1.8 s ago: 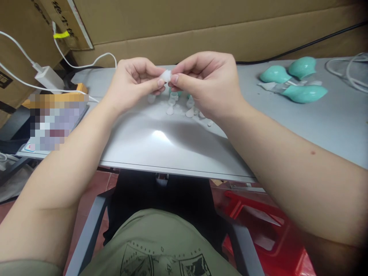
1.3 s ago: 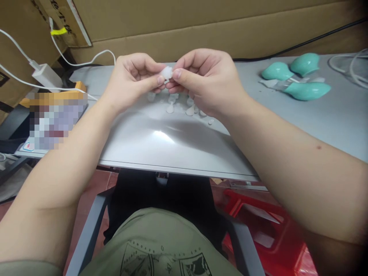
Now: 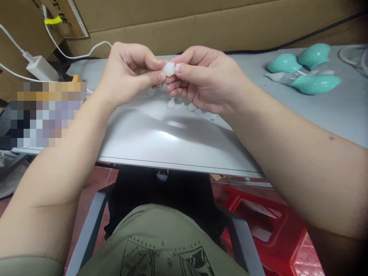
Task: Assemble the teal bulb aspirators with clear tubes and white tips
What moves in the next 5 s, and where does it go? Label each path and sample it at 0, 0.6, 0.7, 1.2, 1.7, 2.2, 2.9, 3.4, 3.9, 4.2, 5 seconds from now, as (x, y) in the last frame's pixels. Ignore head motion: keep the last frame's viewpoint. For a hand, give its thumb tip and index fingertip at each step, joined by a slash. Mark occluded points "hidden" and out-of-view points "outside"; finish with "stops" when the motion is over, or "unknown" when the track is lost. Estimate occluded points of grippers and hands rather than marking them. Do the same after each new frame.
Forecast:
white cone tip: (169, 69) (169, 68) (169, 66) (152, 99) (156, 104) stops
clear tube connector: hidden hidden hidden hidden (157, 92) (155, 88) (165, 65) (165, 65) (165, 66) (166, 66) (173, 73)
left hand: (170, 78)/(160, 76) (177, 84)/(161, 76) (178, 81)/(162, 72) (156, 102)/(152, 99) (161, 91)/(154, 91) (154, 91)/(156, 85) (168, 65)/(168, 51) (171, 65)/(171, 47) (169, 69)/(172, 47) (172, 65)/(169, 49) (174, 78)/(176, 59)
right hand: (168, 64)/(175, 67) (166, 61)/(174, 66) (165, 54)/(173, 63) (167, 86)/(165, 94) (165, 95)/(165, 99) (164, 90)/(163, 98) (168, 62)/(171, 66) (169, 61)/(168, 63) (161, 66)/(172, 70) (167, 66)/(170, 66) (167, 82)/(166, 73)

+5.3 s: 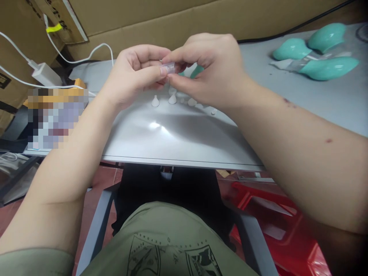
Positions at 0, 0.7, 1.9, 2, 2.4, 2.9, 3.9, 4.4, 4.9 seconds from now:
clear tube connector: (168, 70) (168, 68) (174, 49) (171, 51) (171, 52) (171, 55) (171, 67) stops
small white valve plug: hidden hidden (180, 43) (176, 44) (177, 46) (177, 47) (174, 61) (175, 60) (176, 64)
teal bulb: hidden hidden hidden (155, 73) (148, 60) (150, 66) (150, 72) (151, 71) (154, 72)
left hand: (170, 74)/(172, 58) (170, 69)/(169, 46) unknown
right hand: (166, 77)/(158, 71) (168, 73)/(158, 73) (170, 58)/(171, 51) (168, 59)/(171, 53) (165, 55)/(173, 55) (165, 57)/(175, 54) (163, 70)/(171, 63) (164, 71)/(174, 63) (163, 74)/(173, 68)

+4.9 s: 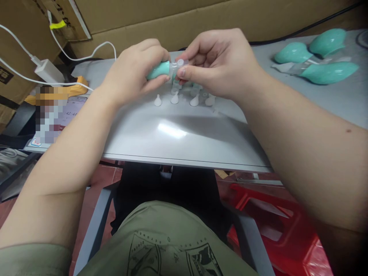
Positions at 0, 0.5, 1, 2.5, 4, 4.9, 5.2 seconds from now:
white cone tip: (158, 101) (158, 101) (158, 101) (158, 100) (175, 65) (177, 65) (177, 68)
clear tube connector: (176, 67) (178, 63) (178, 65) (162, 54) (165, 68) stops
small white valve plug: (181, 63) (182, 59) (182, 62) (160, 52) (161, 66) stops
teal bulb: (158, 71) (158, 68) (159, 69) (145, 64) (149, 75) stops
left hand: (173, 82)/(168, 69) (173, 79)/(170, 65) (173, 77)/(169, 66) (161, 71)/(157, 62) (173, 78)/(167, 78) (165, 75)/(170, 72) (172, 76)/(173, 72)
right hand: (168, 73)/(178, 67) (168, 70)/(181, 62) (165, 81)/(181, 67) (161, 106)/(156, 102) (166, 67)/(179, 62) (171, 72)/(170, 62) (170, 74)/(171, 67)

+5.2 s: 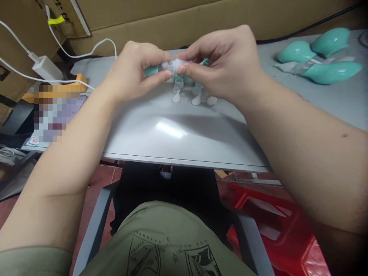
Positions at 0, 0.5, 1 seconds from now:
left hand: (174, 74)/(174, 70) (179, 77)/(173, 69) (181, 80)/(167, 74)
right hand: (172, 72)/(173, 65) (179, 68)/(173, 64) (178, 72)/(169, 70)

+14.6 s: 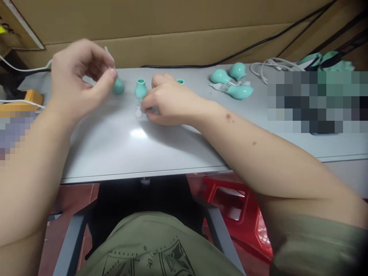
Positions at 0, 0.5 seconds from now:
left hand: (124, 80)/(113, 67) (136, 117)/(134, 114)

